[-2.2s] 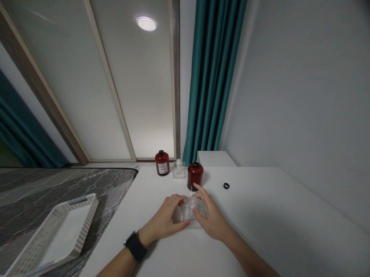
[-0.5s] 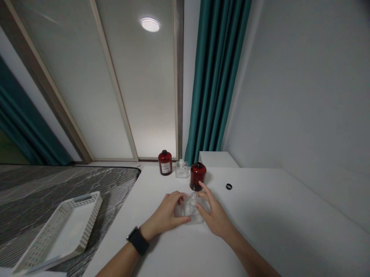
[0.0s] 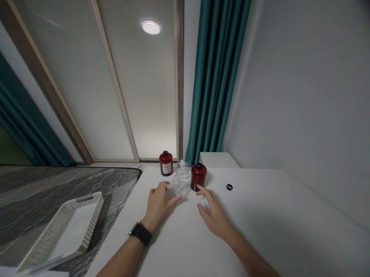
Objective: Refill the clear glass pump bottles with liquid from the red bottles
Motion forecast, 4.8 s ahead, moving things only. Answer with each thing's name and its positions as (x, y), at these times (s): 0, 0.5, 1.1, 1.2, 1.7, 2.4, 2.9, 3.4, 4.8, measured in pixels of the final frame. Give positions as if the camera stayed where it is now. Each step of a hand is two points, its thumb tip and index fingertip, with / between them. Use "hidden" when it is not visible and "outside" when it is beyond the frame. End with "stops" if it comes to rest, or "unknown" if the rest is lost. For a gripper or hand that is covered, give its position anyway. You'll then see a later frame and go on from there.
clear glass pump bottle: (178, 190) (180, 192) (182, 189) (182, 186) (182, 178) stops
red labelled bottle: (198, 177) (198, 177) (198, 177) (198, 177) (198, 177) (198, 177) (197, 185) (191, 204) (191, 204)
left hand: (179, 196)/(170, 185) (175, 195)/(169, 189) (177, 202)/(186, 194) (176, 200)/(186, 192) (177, 200)/(186, 191) (178, 202)/(185, 197) (182, 201)/(182, 187) (192, 212)/(187, 186) (190, 207)/(187, 186)
right hand: (202, 204)/(197, 186) (200, 205)/(192, 195) (201, 203)/(193, 194) (202, 202)/(194, 193) (203, 201)/(195, 194) (196, 172)/(203, 157) (198, 181)/(201, 162) (195, 205)/(194, 181) (229, 186)/(229, 185)

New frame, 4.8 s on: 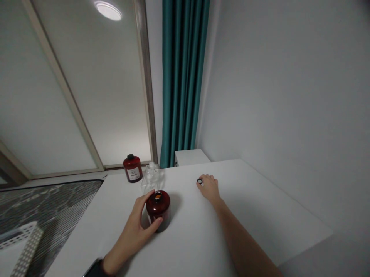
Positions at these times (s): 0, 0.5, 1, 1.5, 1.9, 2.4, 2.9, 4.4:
small black bottle cap: (200, 181) (196, 178) (173, 194) (167, 192) (154, 197) stops
left hand: (158, 214)/(154, 191) (158, 214)/(153, 192) (158, 217)/(153, 193) stops
right hand: (199, 182)/(199, 180) (197, 179)/(195, 177) (176, 196)/(170, 193) (172, 191)/(173, 191) (161, 198)/(159, 193) (158, 200)/(153, 197) (161, 204)/(158, 199) (161, 206)/(154, 193)

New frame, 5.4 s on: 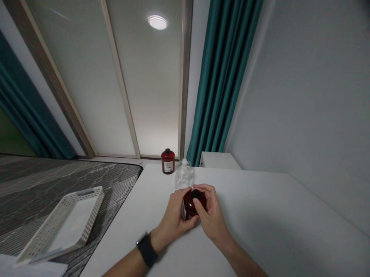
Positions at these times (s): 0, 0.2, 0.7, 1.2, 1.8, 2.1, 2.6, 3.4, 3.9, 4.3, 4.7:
red labelled bottle: (194, 205) (195, 205) (195, 205) (197, 210) (193, 212) (189, 211) (168, 200) (147, 167) (149, 162) stops
small black bottle cap: (195, 194) (196, 194) (196, 193) (198, 194) (194, 198) (191, 197) (168, 186) (146, 156) (148, 151) stops
left hand: (195, 214)/(192, 190) (195, 214)/(193, 189) (197, 212)/(191, 190) (191, 207)/(192, 197) (196, 216)/(198, 197) (193, 214)/(193, 195) (171, 199)/(172, 186) (146, 164)/(148, 156) (147, 158)/(150, 151) stops
right hand: (195, 198)/(196, 188) (196, 198)/(195, 186) (196, 197)/(196, 185) (204, 195)/(205, 187) (205, 196)/(201, 193) (205, 197)/(200, 195) (198, 202)/(192, 199) (169, 158)/(163, 150) (164, 158)/(162, 152) (160, 158)/(158, 152) (160, 159)/(158, 152)

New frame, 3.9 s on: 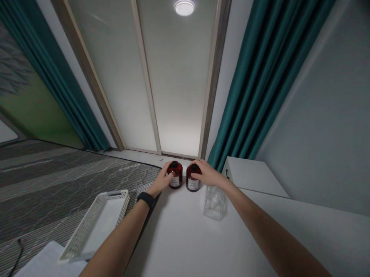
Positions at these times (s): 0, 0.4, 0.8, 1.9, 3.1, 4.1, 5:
clear glass pump bottle: (214, 206) (214, 206) (214, 206) (214, 206) (216, 206) (199, 209) (175, 199)
clear glass pump bottle: (215, 193) (215, 193) (215, 193) (215, 193) (220, 192) (217, 205) (194, 205)
left hand: (174, 173)/(176, 163) (174, 172)/(177, 162) (174, 172)/(177, 162) (174, 172)/(178, 163) (217, 211)/(216, 195) (201, 218)/(200, 198) (178, 205)/(173, 187)
right hand: (193, 175)/(190, 166) (188, 175)/(186, 166) (188, 175)/(186, 166) (187, 175)/(186, 166) (223, 181)/(214, 179) (222, 202)/(215, 191) (192, 208)/(196, 185)

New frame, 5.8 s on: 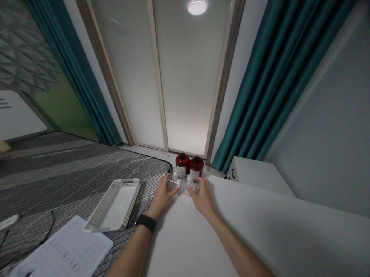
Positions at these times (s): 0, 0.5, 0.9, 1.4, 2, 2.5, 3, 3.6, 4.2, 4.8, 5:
left hand: (178, 187)/(172, 174) (178, 187)/(172, 174) (178, 188)/(172, 173) (179, 189)/(170, 172) (175, 186)/(168, 170) (179, 190)/(182, 186) (204, 204)/(207, 203) (228, 245)/(231, 246) (224, 242)/(227, 247) (223, 243)/(227, 250) (224, 245)/(227, 251)
right hand: (190, 188)/(194, 179) (190, 188)/(194, 179) (190, 188)/(194, 179) (191, 189)/(194, 179) (194, 191)/(198, 179) (198, 195)/(200, 182) (216, 208)/(217, 192) (251, 246)/(244, 233) (259, 254)/(249, 246) (256, 254)/(247, 248) (254, 255)/(244, 248)

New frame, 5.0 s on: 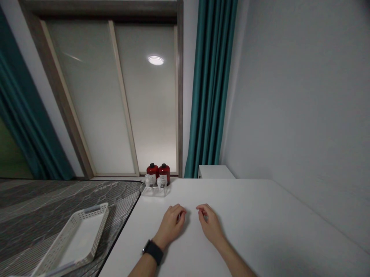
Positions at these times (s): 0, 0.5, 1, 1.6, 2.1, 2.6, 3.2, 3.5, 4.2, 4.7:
clear glass pump bottle: (161, 190) (161, 190) (161, 190) (161, 190) (161, 190) (161, 190) (161, 190) (162, 191) (162, 201) (164, 202)
left hand: (183, 212)/(186, 217) (183, 213)/(186, 216) (183, 214)/(186, 217) (183, 213)/(186, 216) (183, 214)/(186, 217) (181, 211)/(184, 214) (158, 203)/(161, 203) (156, 203)/(159, 202) (159, 201)/(154, 188) (163, 203)/(160, 193)
right hand: (200, 211)/(196, 210) (198, 213)/(193, 212) (198, 214)/(193, 212) (198, 215)/(193, 212) (198, 215)/(193, 213) (198, 215)/(193, 213) (180, 209)/(175, 208) (164, 194)/(164, 184) (165, 204)/(161, 196) (169, 175)/(167, 169)

